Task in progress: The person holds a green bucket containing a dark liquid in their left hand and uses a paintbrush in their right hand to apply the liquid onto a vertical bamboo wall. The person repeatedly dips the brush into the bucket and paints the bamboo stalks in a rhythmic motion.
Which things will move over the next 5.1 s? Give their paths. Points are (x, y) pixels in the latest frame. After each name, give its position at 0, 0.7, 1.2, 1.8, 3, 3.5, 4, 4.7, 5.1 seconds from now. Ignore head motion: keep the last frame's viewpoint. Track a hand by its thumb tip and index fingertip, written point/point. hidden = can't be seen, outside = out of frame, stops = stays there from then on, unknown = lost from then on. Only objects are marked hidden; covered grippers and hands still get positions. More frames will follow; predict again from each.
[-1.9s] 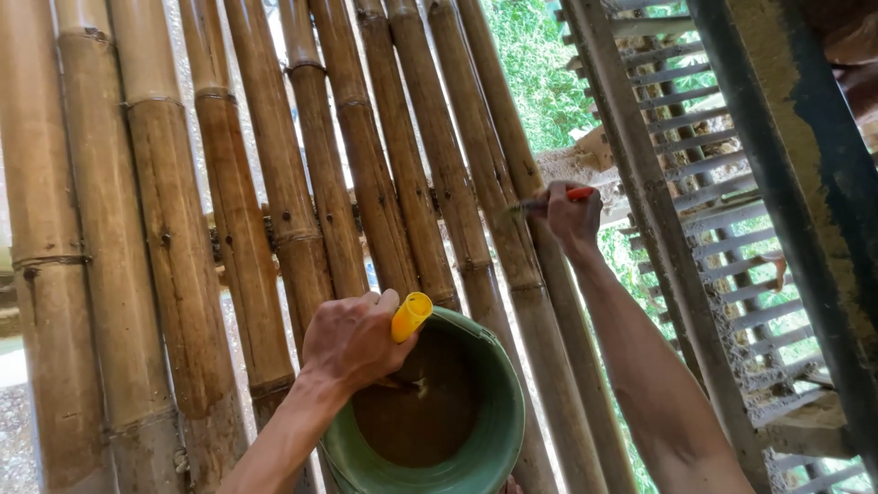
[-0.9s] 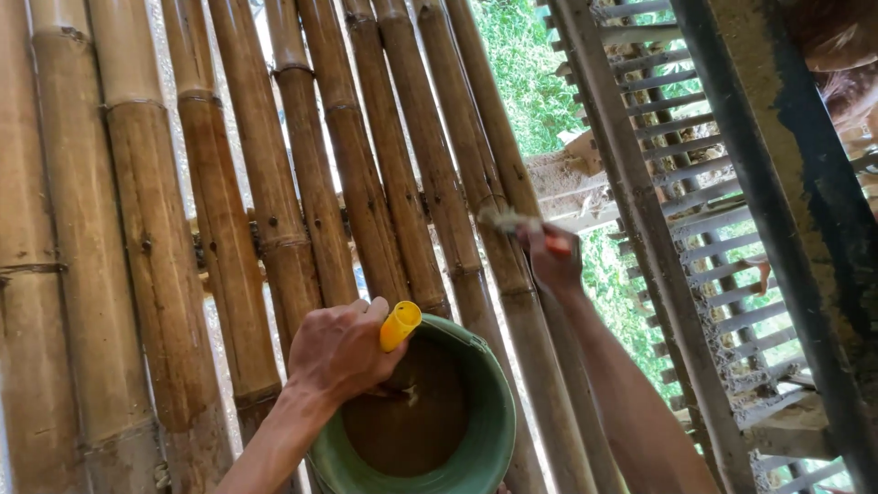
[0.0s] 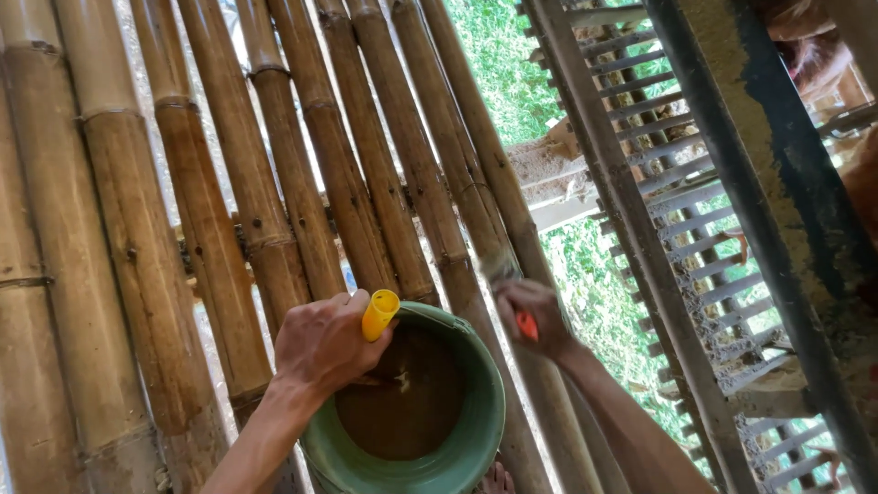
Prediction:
green plastic bucket: (403, 402) (408, 403) (410, 412) (413, 400) (394, 426) (399, 427) (449, 376) stops
paintbrush with red handle: (513, 299) (521, 298) (514, 209) (552, 272) (486, 432) (535, 415) (583, 315) (555, 283) (543, 254)
tool with hollow yellow handle: (379, 320) (379, 327) (400, 337) (401, 336) (393, 328) (387, 333) (458, 285) stops
left hand: (394, 328)/(359, 321) (407, 331)/(363, 332) (422, 339)/(382, 333) (422, 339)/(382, 334) (410, 332)/(369, 330) (407, 338)/(368, 334) (458, 300)/(429, 292) (450, 304)/(428, 291) (458, 301)/(431, 287)
right hand: (500, 304)/(501, 310) (511, 297)/(503, 302) (515, 192)/(507, 203) (559, 255)/(548, 265) (468, 449)/(472, 448) (546, 423)/(532, 436) (589, 312)/(573, 321) (543, 279)/(538, 291) (534, 250)/(537, 281)

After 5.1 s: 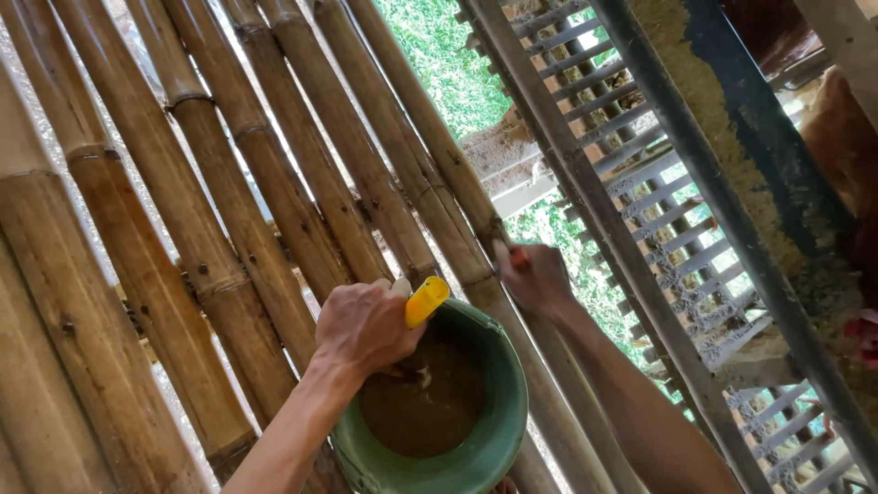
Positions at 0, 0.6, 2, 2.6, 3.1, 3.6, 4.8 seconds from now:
green plastic bucket: (428, 398) (428, 405) (454, 437) stops
paintbrush with red handle: (512, 254) (576, 377) (559, 316) (575, 373) (529, 298) (561, 363) (513, 238)
tool with hollow yellow handle: (424, 305) (416, 307) (480, 341) (463, 338) (461, 341) (456, 339) (448, 341)
left hand: (425, 323)/(395, 312) (430, 316)/(390, 315) (475, 361)/(447, 339) (462, 351)/(432, 337) (462, 356)/(432, 341) (460, 353)/(428, 343) (453, 357)/(420, 347)
right hand: (501, 251)/(509, 282) (565, 375)/(556, 378) (549, 321)/(548, 327) (564, 374)/(579, 400) (515, 305)/(512, 310) (552, 368)/(558, 385) (496, 238)/(495, 244)

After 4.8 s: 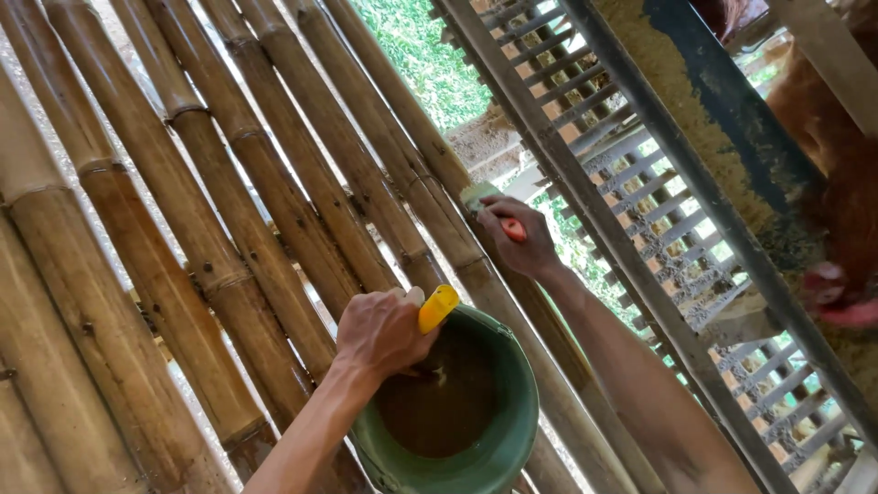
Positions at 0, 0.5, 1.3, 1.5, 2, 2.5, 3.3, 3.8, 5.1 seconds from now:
green plastic bucket: (442, 402) (442, 403) (437, 414) (439, 415) (414, 422) (387, 429) (383, 415) (388, 390) (393, 387)
paintbrush with red handle: (494, 214) (525, 288) (523, 406) (510, 411) (497, 406) (447, 396) (371, 287) (295, 180) (332, 219)
tool with hollow yellow handle: (435, 313) (429, 315) (399, 332) (388, 342) (336, 380) (313, 375) (314, 394) (317, 398) (321, 402)
left hand: (440, 327)/(410, 320) (437, 327)/(405, 322) (410, 328)/(381, 349) (394, 336)/(370, 362) (353, 372)/(329, 393) (328, 367)/(303, 394) (329, 382)/(296, 406) (322, 377)/(297, 404) (334, 374)/(302, 406)
right hand: (478, 215)/(478, 222) (508, 289)/(507, 293) (518, 419)/(507, 426) (498, 409)/(484, 404) (502, 405)/(481, 390) (439, 404)/(427, 391) (372, 288)/(359, 291) (299, 182)/(273, 175) (334, 220)/(317, 213)

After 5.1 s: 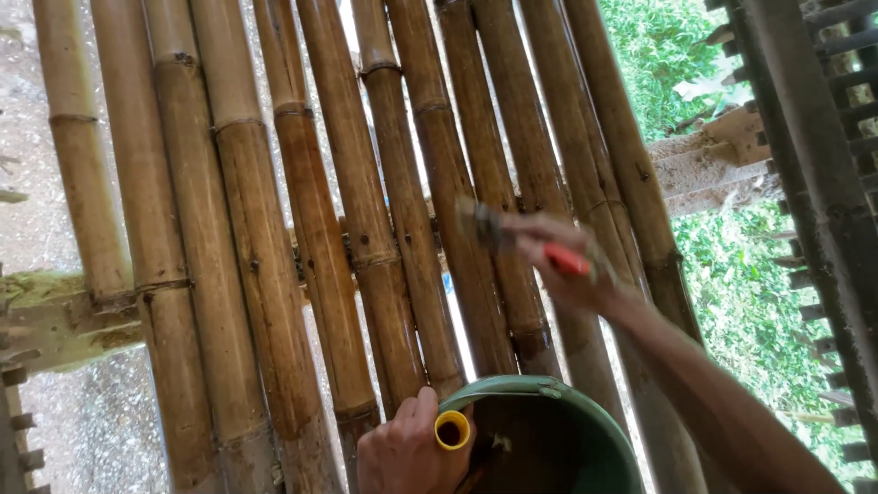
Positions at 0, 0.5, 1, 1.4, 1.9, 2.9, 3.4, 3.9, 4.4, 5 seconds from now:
paintbrush with red handle: (521, 240) (502, 277) (482, 204) (481, 217) (515, 278) (514, 182) (554, 340) (553, 151) (583, 254) (542, 229)
right hand: (525, 242)/(505, 227) (513, 296)/(487, 269) (486, 206)/(476, 211) (485, 241)/(472, 240) (531, 280)/(517, 298) (524, 178)/(508, 196) (570, 353)/(552, 362) (540, 147)/(542, 157) (577, 256)/(577, 260) (527, 224)/(534, 234)

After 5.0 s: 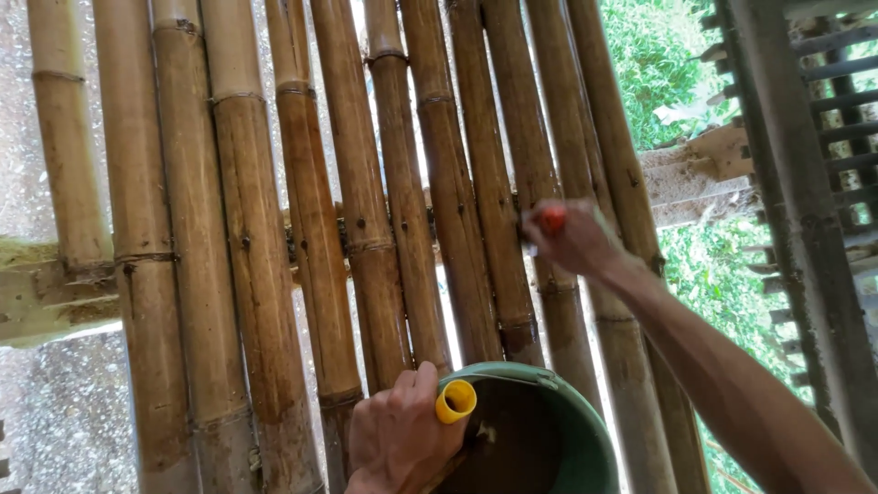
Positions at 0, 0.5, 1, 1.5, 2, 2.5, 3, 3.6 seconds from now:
green plastic bucket: (514, 440) (508, 455) (502, 470) (493, 485) (491, 491) outside outside outside
paintbrush with red handle: (540, 226) (558, 210) (625, 382) outside outside outside outside outside
tool with hollow yellow handle: (454, 403) (463, 386) (456, 387) (424, 409) (404, 432) outside outside outside
left hand: (470, 387)/(432, 408) (482, 380)/(440, 393) (478, 388)/(436, 397) (446, 405)/(411, 427) (434, 429)/(401, 438) outside outside outside
right hand: (527, 220)/(533, 231) (551, 220)/(545, 220) (617, 395)/(603, 382) outside (582, 493)/(589, 478) outside/(509, 488) outside outside

